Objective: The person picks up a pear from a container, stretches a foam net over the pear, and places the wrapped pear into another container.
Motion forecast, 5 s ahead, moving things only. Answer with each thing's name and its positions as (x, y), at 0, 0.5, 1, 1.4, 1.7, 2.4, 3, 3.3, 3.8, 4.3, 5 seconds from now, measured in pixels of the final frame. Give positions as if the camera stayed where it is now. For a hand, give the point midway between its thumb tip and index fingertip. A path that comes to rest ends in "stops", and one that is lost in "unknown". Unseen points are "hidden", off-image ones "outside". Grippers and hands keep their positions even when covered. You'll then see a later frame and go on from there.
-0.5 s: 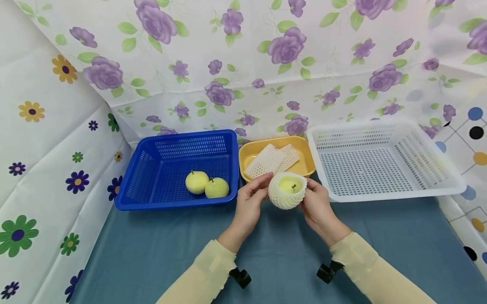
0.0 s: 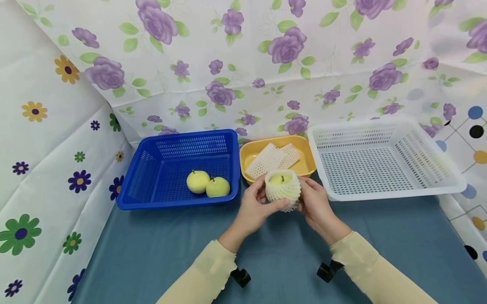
yellow-green pear: (282, 187) (277, 184) (279, 185) (278, 188) (279, 186) (286, 176) (293, 173) (308, 163) (343, 145) (379, 142) (402, 155)
white foam net sleeve: (282, 191) (277, 186) (279, 186) (279, 187) (279, 185) (287, 172) (296, 169) (311, 161) (351, 141) (386, 139) (406, 150)
left hand: (278, 185) (266, 172) (266, 171) (264, 169) (264, 167) (272, 170) (280, 169) (287, 161) (301, 171) (317, 179) (320, 179)
right hand: (290, 177) (284, 175) (285, 174) (282, 178) (279, 181) (284, 173) (292, 174) (305, 165) (341, 147) (374, 145) (400, 154)

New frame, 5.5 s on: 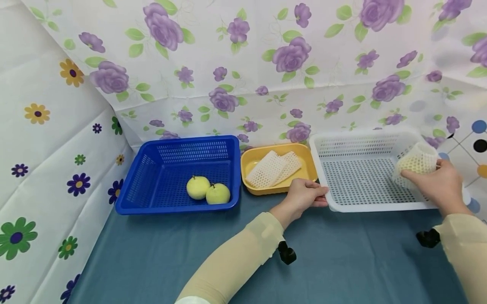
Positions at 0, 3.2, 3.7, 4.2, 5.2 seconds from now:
yellow-green pear: (412, 169) hidden hidden (404, 181) (404, 181)
white foam net sleeve: (416, 164) hidden hidden (408, 177) (408, 177)
left hand: (321, 188) (323, 188) (323, 188) (322, 188) (311, 186)

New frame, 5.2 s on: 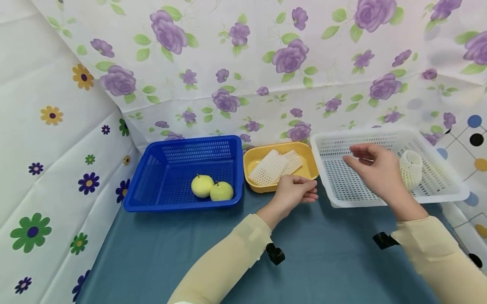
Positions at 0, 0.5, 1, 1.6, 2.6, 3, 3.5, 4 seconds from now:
left hand: (311, 183) (291, 177) (279, 178) (268, 178) (200, 173) (180, 177) (142, 177) (132, 182)
right hand: (342, 153) (318, 167) (305, 179) (294, 182) (262, 167) (254, 167) (242, 168) (233, 171)

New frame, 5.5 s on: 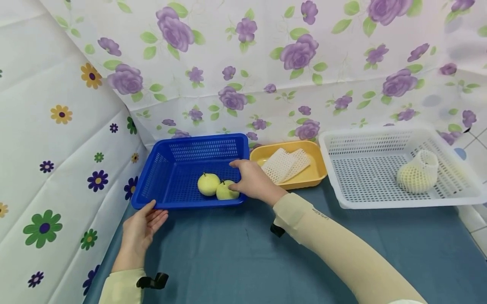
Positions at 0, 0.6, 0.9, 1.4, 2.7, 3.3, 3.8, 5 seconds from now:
yellow-green pear: (227, 191) (224, 191) (222, 191) (221, 191) (223, 180) (246, 176) (265, 177) (282, 187)
left hand: (156, 199) (162, 199) (162, 199) (161, 199) (162, 199) (162, 199) (162, 204) (233, 176)
right hand: (226, 175) (220, 185) (222, 190) (223, 190) (219, 179) (241, 175) (257, 176) (276, 185)

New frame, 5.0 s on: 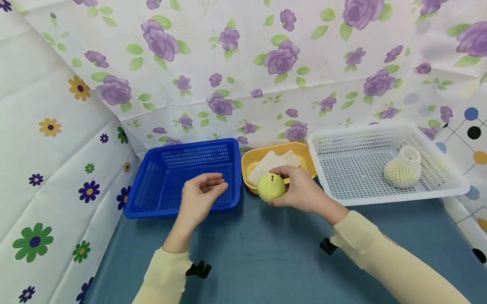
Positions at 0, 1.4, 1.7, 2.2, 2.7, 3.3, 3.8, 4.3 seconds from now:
yellow-green pear: (271, 187) (278, 204) (281, 209) (286, 214) stops
left hand: (223, 180) (274, 203) (276, 208) (282, 213) (283, 213) (282, 212) (281, 213) (268, 200)
right hand: (265, 186) (272, 203) (275, 207) (281, 212) (283, 211) (282, 210) (282, 211) (280, 205)

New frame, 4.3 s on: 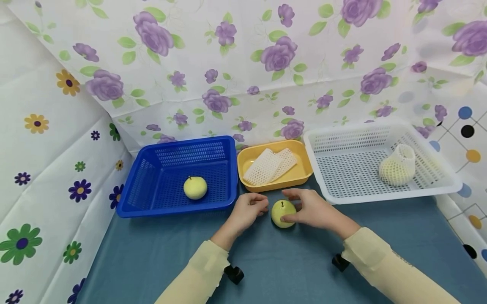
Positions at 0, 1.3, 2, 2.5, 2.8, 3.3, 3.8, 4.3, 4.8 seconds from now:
left hand: (265, 198) (250, 184) (253, 184) (253, 184) (253, 184) (251, 183) (249, 182) (261, 185) (263, 174)
right hand: (277, 203) (258, 165) (254, 174) (258, 176) (260, 177) (261, 168) (264, 159) (268, 153) (268, 155)

